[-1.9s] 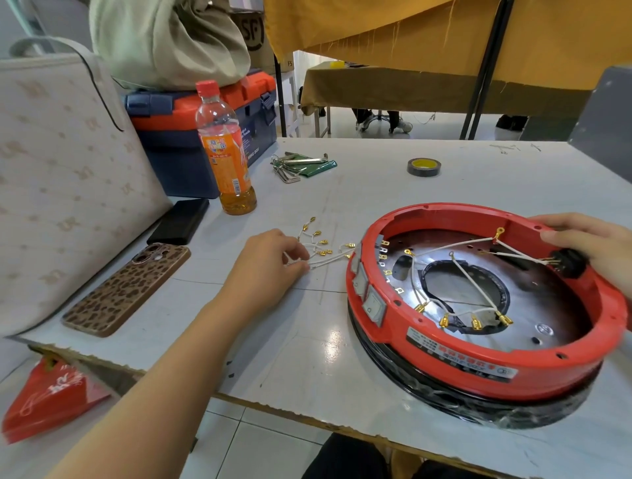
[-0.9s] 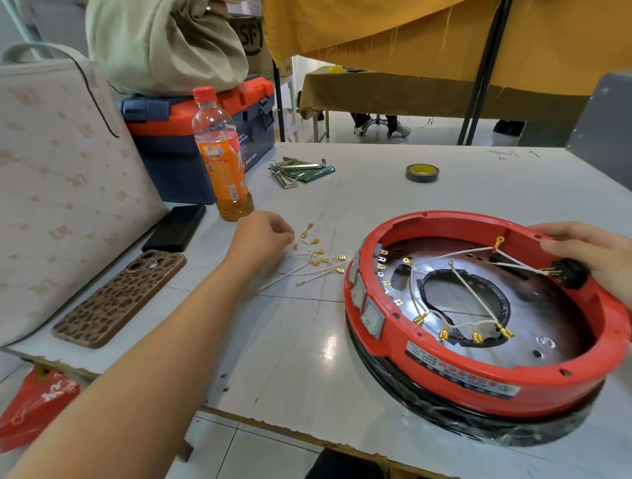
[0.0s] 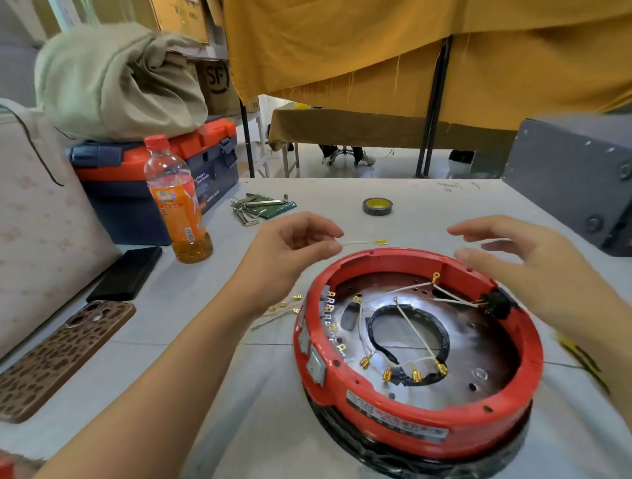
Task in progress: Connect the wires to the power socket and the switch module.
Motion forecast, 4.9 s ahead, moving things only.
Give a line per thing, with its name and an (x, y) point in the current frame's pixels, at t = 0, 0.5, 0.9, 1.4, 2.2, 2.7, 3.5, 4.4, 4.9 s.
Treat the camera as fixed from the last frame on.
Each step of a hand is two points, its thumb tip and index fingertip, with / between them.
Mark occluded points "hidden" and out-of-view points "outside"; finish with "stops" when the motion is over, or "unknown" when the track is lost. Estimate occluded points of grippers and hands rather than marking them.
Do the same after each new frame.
short white wire with brass terminals: (351, 242) (418, 236) (416, 237) (327, 232) hidden hidden hidden hidden hidden
short white wire with brass terminals: hidden hidden hidden hidden hidden (262, 288) (280, 275) (387, 269) (402, 270)
left hand: (340, 246)/(345, 236) (397, 246)/(405, 228) (399, 250)/(401, 227) (318, 239)/(325, 229) (270, 306)/(271, 304) (265, 287)/(269, 286) (277, 278)/(289, 273) (374, 261)/(397, 268) (402, 272)/(411, 269)
right hand: (456, 249)/(446, 230) (434, 249)/(437, 230) (437, 249)/(433, 229) (419, 275)/(409, 246) (405, 298)/(391, 284) (406, 295)/(391, 272) (402, 301)/(394, 284) (400, 282)/(402, 265) (407, 275)/(411, 263)

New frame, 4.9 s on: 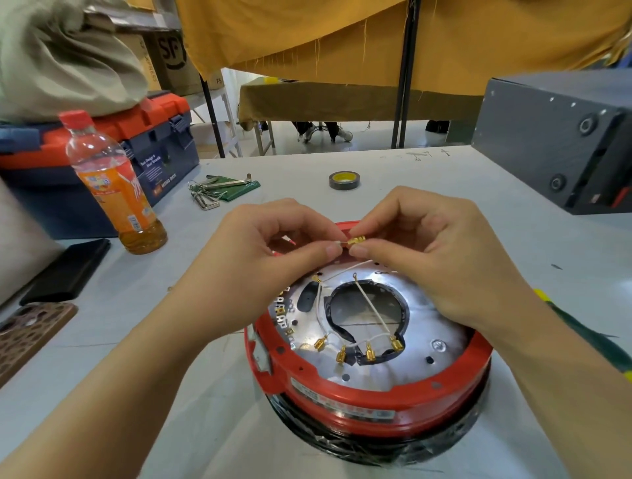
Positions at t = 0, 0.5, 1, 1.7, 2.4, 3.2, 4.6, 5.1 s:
red round cooker base housing: (367, 338) (367, 338) (367, 338) (367, 338) (351, 331) (337, 328) stops
short white wire with brass terminals: (342, 244) (354, 242) (365, 240) (377, 240) (396, 260) (406, 266) (401, 248) (404, 257)
left hand: (343, 246)/(352, 243) (353, 242)/(361, 244) (358, 239)/(370, 244) (384, 238)/(390, 237) (402, 256)/(404, 262) (401, 263)/(410, 269) (400, 243)/(403, 247) (408, 250)/(396, 255)
right hand: (348, 249)/(350, 236) (355, 251)/(368, 242) (367, 247)/(382, 243) (410, 214)/(403, 197) (405, 226)/(399, 226) (415, 242)/(392, 233) stops

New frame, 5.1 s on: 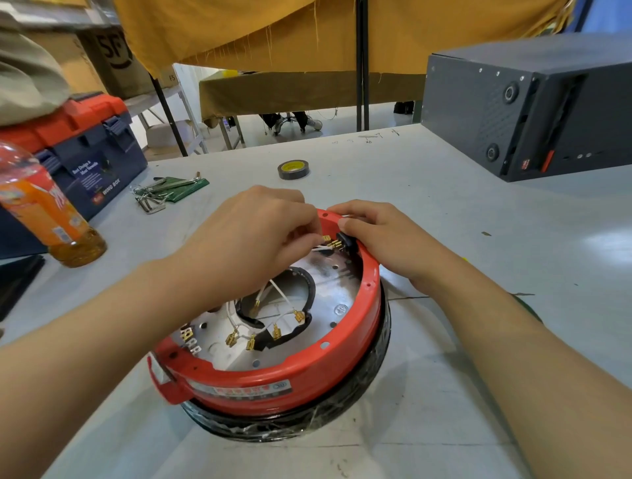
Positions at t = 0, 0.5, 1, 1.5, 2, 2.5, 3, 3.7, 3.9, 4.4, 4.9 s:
short white wire with brass terminals: (320, 240) (301, 268) (308, 276) (327, 253) (326, 255) (329, 257) (331, 256) (321, 262) (318, 267) (318, 259) (330, 257)
left hand: (322, 232)/(313, 239) (327, 253)/(323, 268) (328, 262)/(324, 271) (330, 244)/(327, 254) (327, 257)/(334, 245) (330, 247)/(334, 256) (334, 242)/(333, 258) (322, 260)/(325, 257) (321, 264)/(329, 256) (318, 257)/(330, 258) (333, 257)/(325, 259)

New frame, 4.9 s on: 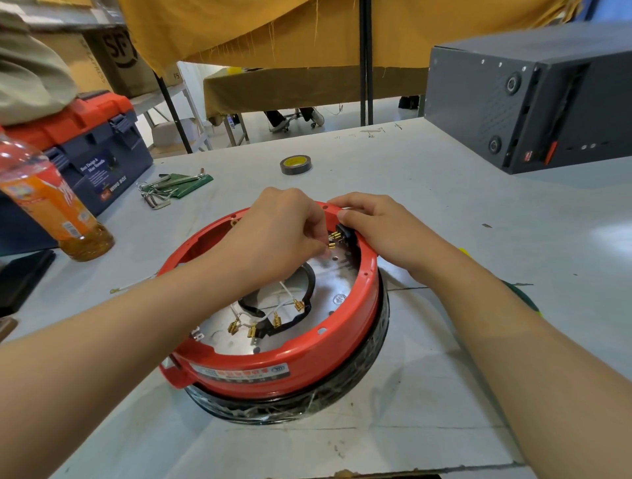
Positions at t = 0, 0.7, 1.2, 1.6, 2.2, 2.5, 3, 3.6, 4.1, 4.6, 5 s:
red round cooker base housing: (271, 308) (266, 307) (267, 307) (267, 307) (267, 307) (269, 306) (274, 306) (293, 305) (312, 310) (313, 313) (316, 313)
short white wire with brass terminals: (326, 245) (333, 245) hidden hidden hidden (324, 253) (361, 305) stops
branched white wire harness with several brass terminals: (257, 318) (257, 318) (257, 318) (257, 318) (257, 318) (257, 318) (257, 318) (260, 307) (271, 294) (262, 291) (250, 289)
left hand: (333, 248)/(324, 250) (322, 234)/(324, 245) (326, 233)/(324, 242) (332, 233)/(327, 242) (323, 239)/(325, 245) (316, 250)/(316, 253) (297, 234)/(299, 236) (265, 257)/(282, 251) (271, 246)/(306, 228) (265, 238)/(278, 205) (234, 244)/(230, 223)
right hand: (340, 210)/(322, 205) (340, 210)/(320, 207) (341, 209)/(320, 205) (341, 210)/(318, 205) (342, 210)/(321, 207) (343, 208)/(322, 205) (324, 216)/(318, 204) (354, 223)/(334, 196) (353, 214)/(357, 202) (286, 224)/(288, 226) (288, 218)/(278, 220)

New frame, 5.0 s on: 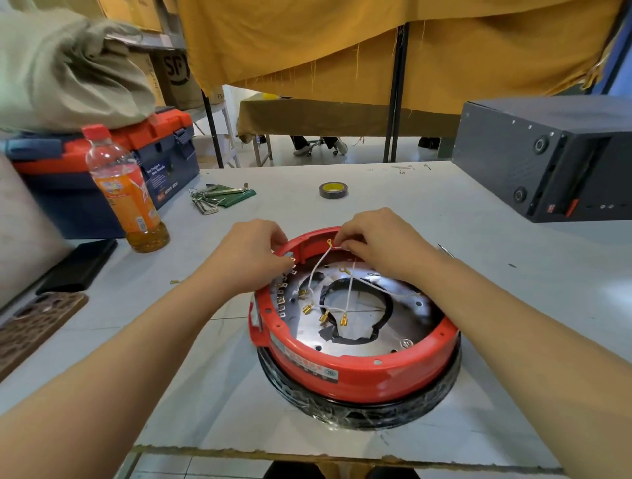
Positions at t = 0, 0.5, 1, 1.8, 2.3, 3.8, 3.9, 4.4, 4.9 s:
red round cooker base housing: (355, 324) (365, 324) (374, 331) (378, 329) (375, 326) (339, 323) (336, 318) (334, 309) (334, 315)
branched white wire harness with several brass terminals: (318, 291) (332, 287) (346, 283) (349, 265) (360, 263) (386, 260) (392, 263) (396, 268) (394, 274)
left hand: (292, 253)/(288, 235) (313, 239)/(323, 227) (354, 233)/(376, 224) (338, 238)/(350, 231) (347, 252)/(344, 255) (366, 245)/(375, 253) (371, 249)/(376, 258) (383, 253)/(379, 254) (379, 266)/(383, 262)
right hand: (340, 237)/(330, 238) (371, 247)/(347, 242) (361, 258)/(355, 259) (376, 253)/(374, 257) (380, 252)/(392, 253) (395, 243)/(377, 231) (399, 246)/(379, 233) (393, 221)/(388, 219) (387, 233)/(376, 230)

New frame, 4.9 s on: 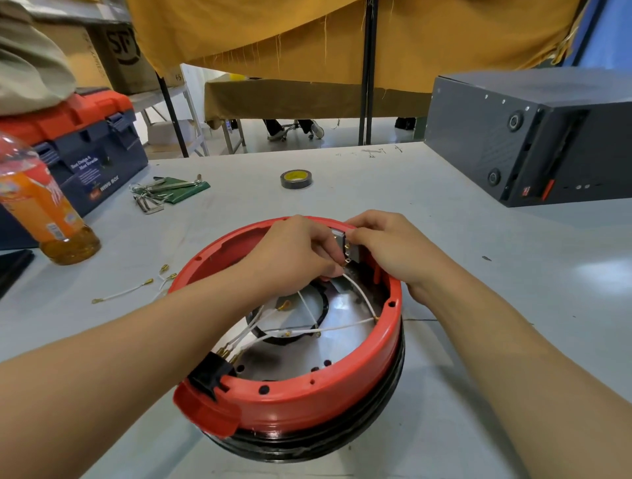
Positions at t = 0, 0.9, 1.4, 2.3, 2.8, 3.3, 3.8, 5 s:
branched white wire harness with several brass terminals: (351, 284) (351, 288) (348, 281) (325, 271) (307, 281) (305, 277) (300, 268) (289, 266)
left hand: (338, 270)/(341, 266) (337, 275)/(344, 273) (336, 275)/(343, 263) (323, 252)/(335, 245) (263, 207)/(278, 243) (259, 256)/(260, 249) (265, 264)/(271, 252) (273, 245)/(271, 251)
right hand: (347, 230)/(334, 227) (350, 234)/(338, 233) (350, 233)/(339, 233) (334, 254)/(319, 238) (291, 218)/(293, 228) (300, 239)/(300, 230) (317, 244)/(294, 246) (302, 257)/(310, 251)

